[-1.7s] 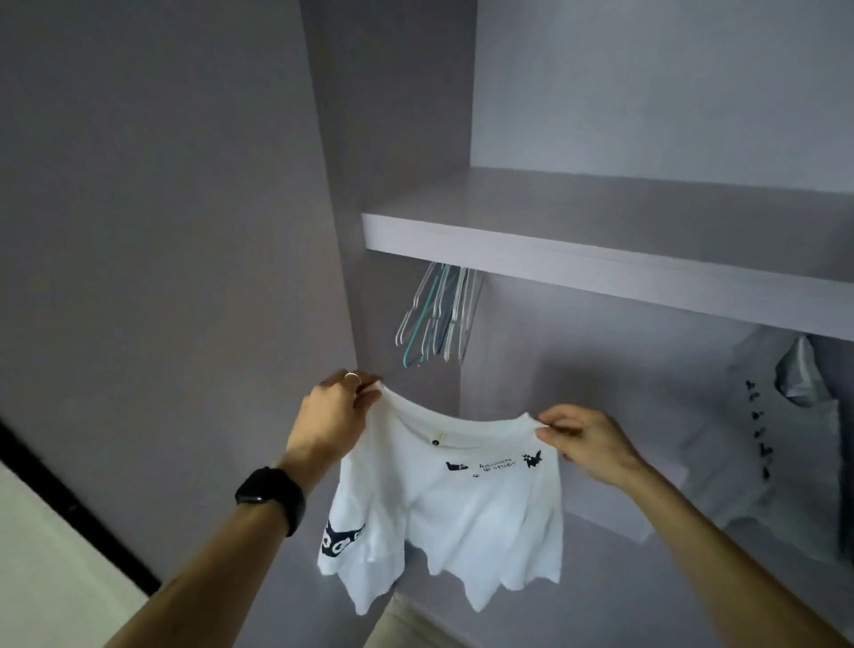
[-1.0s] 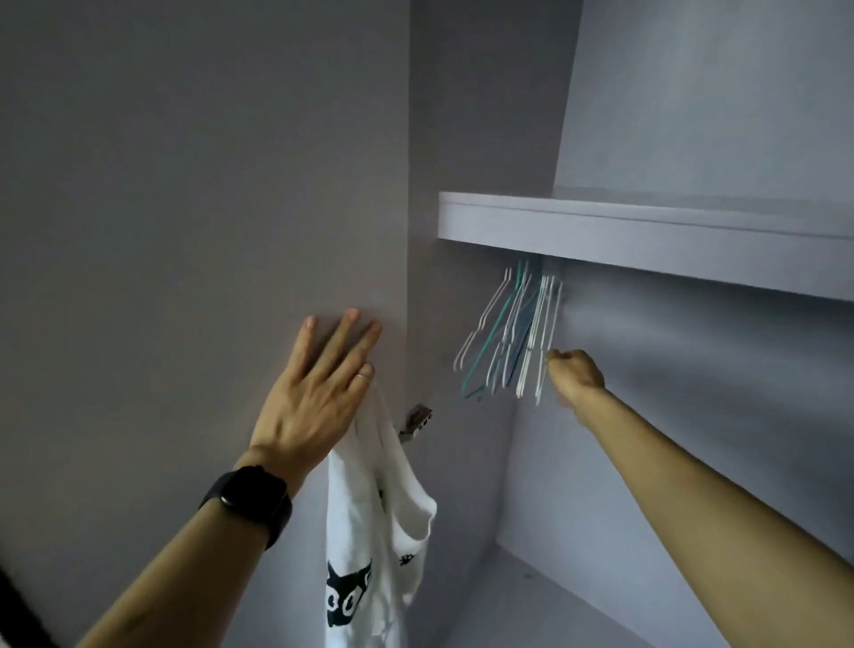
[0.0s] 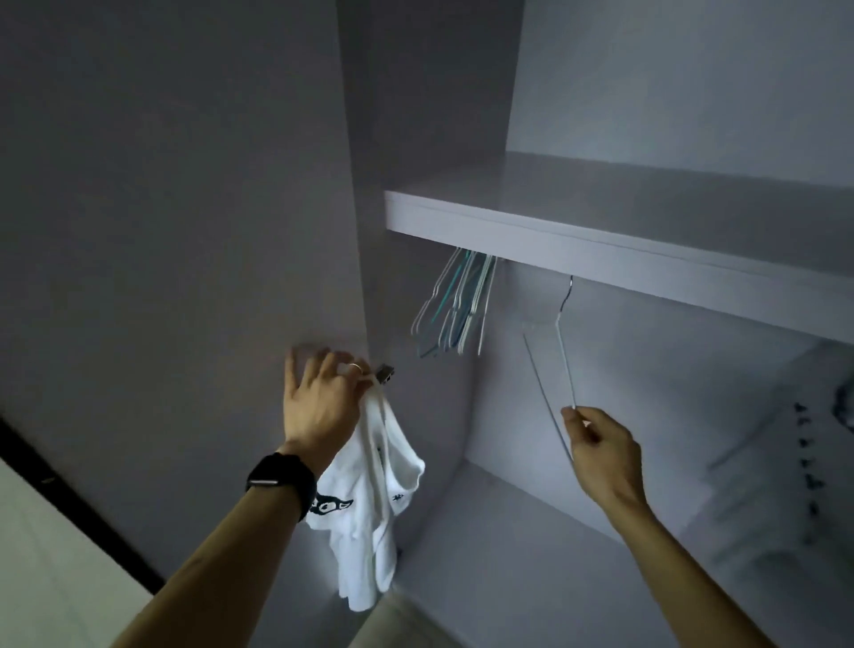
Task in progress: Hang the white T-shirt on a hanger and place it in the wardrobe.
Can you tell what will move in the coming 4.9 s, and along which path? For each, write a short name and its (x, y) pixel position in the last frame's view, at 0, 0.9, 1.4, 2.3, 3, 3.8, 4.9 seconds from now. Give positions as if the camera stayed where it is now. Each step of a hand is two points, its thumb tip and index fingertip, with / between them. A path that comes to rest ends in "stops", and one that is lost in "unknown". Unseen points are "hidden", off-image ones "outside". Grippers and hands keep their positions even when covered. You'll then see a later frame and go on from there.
white T-shirt with black cat prints: (367, 494) outside (484, 610) (603, 597) (485, 491) (602, 590) (527, 567)
white wire hanger: (555, 381) (561, 561) (628, 588) (712, 476) (575, 450) (624, 415) (573, 443)
left hand: (364, 379)/(362, 373) (491, 518)/(499, 530) (519, 531)/(553, 535) (601, 390)/(615, 393) (493, 299)/(496, 298) (526, 397)/(527, 397) (568, 406)/(558, 427)
right hand: (567, 407)/(562, 418) outside (687, 500)/(651, 511) (743, 499)/(763, 534) (598, 481)/(594, 511) (607, 367)/(633, 392) (687, 472)/(675, 468)

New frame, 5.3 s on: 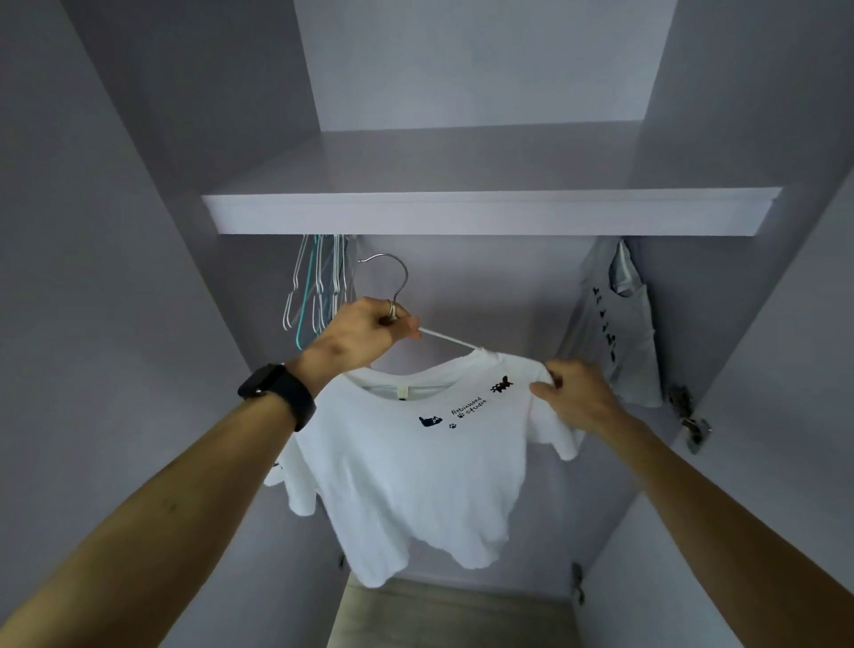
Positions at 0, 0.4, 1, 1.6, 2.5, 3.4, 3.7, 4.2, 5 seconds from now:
white T-shirt with black cat prints: (424, 461) (421, 459) (412, 450) (415, 457) (422, 487) (527, 454) (546, 395) (538, 372) (555, 364)
white wire hanger: (414, 345) (418, 348) (406, 339) (407, 349) (426, 384) (514, 342) (556, 301) (590, 274) (599, 266)
left hand: (416, 318)/(419, 334) (423, 324)/(425, 337) (410, 315)/(413, 326) (416, 326)/(419, 338) (437, 368)/(432, 374) (489, 233)/(482, 171) (507, 209)/(498, 158) (505, 218)/(494, 172) (506, 219)/(494, 175)
right hand: (535, 390)/(541, 391) (513, 378)/(507, 356) (504, 374)/(510, 327) (509, 372)/(510, 351) (489, 406)/(488, 403) (555, 369)/(559, 379) (577, 329)/(578, 339) (594, 308)/(593, 314) (586, 304)/(601, 289)

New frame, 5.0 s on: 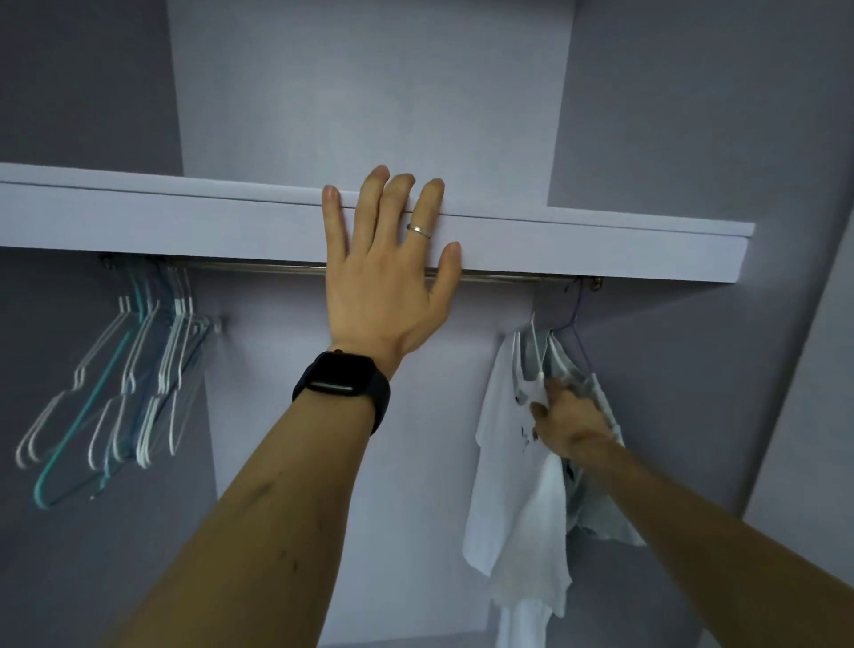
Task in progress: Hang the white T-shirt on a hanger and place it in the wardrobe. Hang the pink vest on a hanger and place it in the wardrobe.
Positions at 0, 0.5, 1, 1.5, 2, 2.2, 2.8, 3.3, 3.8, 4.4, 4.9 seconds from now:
white T-shirt with black cat prints: (518, 488) (531, 476) stops
white wire hanger: (536, 354) (543, 326) stops
left hand: (446, 238)/(425, 179) (447, 249)/(430, 169) outside outside unknown
right hand: (534, 399)/(544, 382) (552, 421)/(563, 410) outside outside unknown

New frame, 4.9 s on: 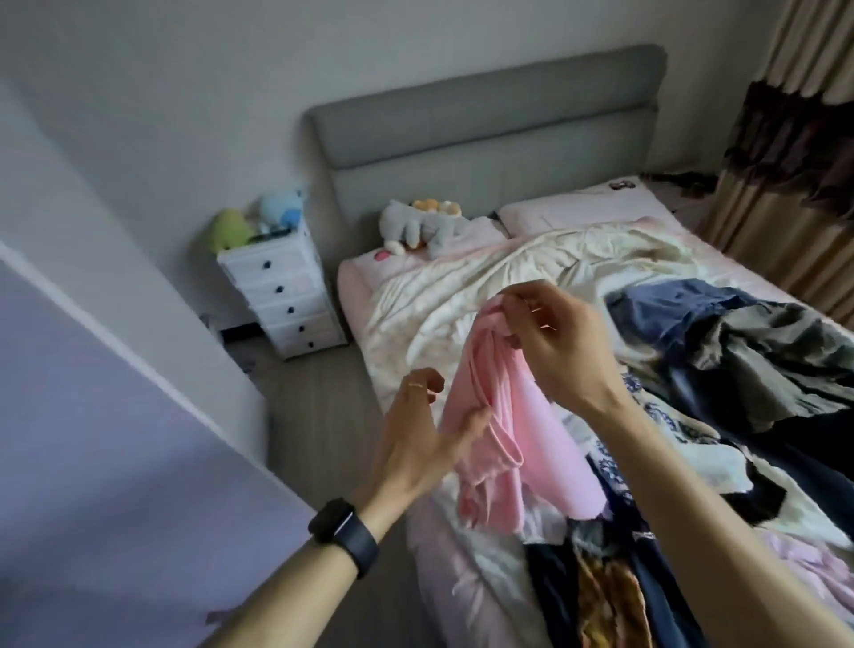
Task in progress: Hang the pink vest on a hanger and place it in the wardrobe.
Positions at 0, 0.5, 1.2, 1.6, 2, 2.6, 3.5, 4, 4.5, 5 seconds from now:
pink vest: (514, 428) (193, 599) outside outside outside outside outside outside outside outside
left hand: (487, 408)/(447, 380) (195, 622)/(182, 634) outside outside outside outside outside unknown
right hand: (513, 304)/(498, 304) (177, 511)/(177, 519) outside/(53, 647) outside outside outside outside outside outside outside

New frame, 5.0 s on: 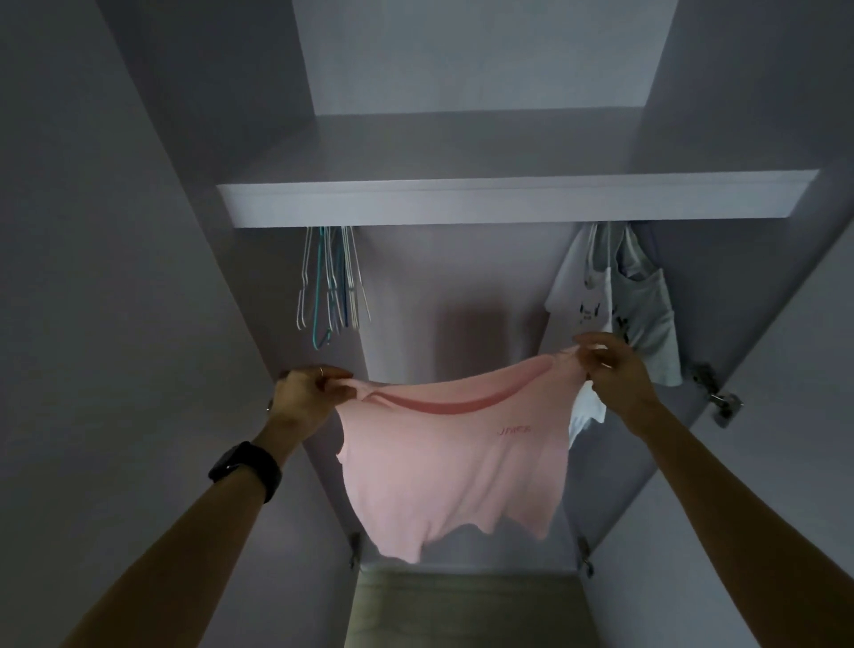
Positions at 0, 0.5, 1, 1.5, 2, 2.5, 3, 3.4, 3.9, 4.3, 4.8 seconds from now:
pink vest: (456, 454) (465, 457) (380, 508) (281, 495) (295, 489) (311, 488) (435, 536) (486, 528) (464, 520) (452, 518) (477, 506)
white wire hanger: hidden hidden hidden (366, 267) (362, 266) (442, 315) (449, 408) (474, 410) (483, 438) (503, 357) (467, 369)
left hand: (353, 391)/(346, 376) (343, 383)/(328, 389) (282, 387)/(264, 401) (220, 380)/(214, 371) (226, 397)/(215, 383) (265, 388)/(265, 387) (403, 452)/(409, 427) (414, 426)/(420, 419) (438, 433)/(440, 438) (419, 418)/(425, 420) (393, 370)/(405, 370)
right hand: (582, 352)/(574, 346) (560, 336)/(560, 338) (476, 365)/(473, 366) (367, 297)/(389, 281) (373, 272)/(384, 282) (478, 338)/(490, 373) (538, 446)/(569, 487) (550, 460)/(577, 499) (515, 438)/(505, 447) (536, 344)/(547, 363) (489, 353)/(506, 384)

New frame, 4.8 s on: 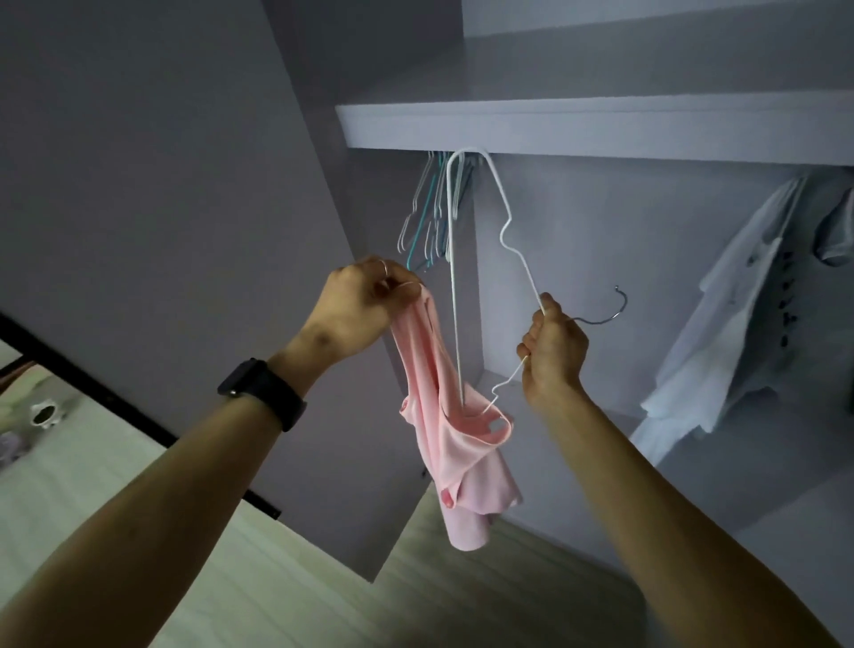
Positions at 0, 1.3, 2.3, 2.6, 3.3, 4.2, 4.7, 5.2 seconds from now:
pink vest: (454, 428) (487, 388) (452, 437) (432, 440) (470, 424) (475, 432) (504, 418) (567, 381)
white wire hanger: (496, 307) (495, 267) (465, 320) (431, 318) (430, 334) (495, 330) (530, 312) (607, 270)
left hand: (409, 287)/(419, 289) (386, 297)/(383, 296) (457, 297)/(460, 305) (435, 294)/(431, 301) (432, 296)/(428, 321) (516, 296)/(507, 314) (481, 236)/(488, 186) (560, 133)/(547, 68)
right hand: (538, 301)/(538, 333) (487, 203)/(520, 238) (475, 269)/(484, 281) (551, 323)/(553, 351) (566, 323)/(569, 336) (554, 325)/(558, 331) (566, 324)/(568, 335) (615, 276)/(611, 286)

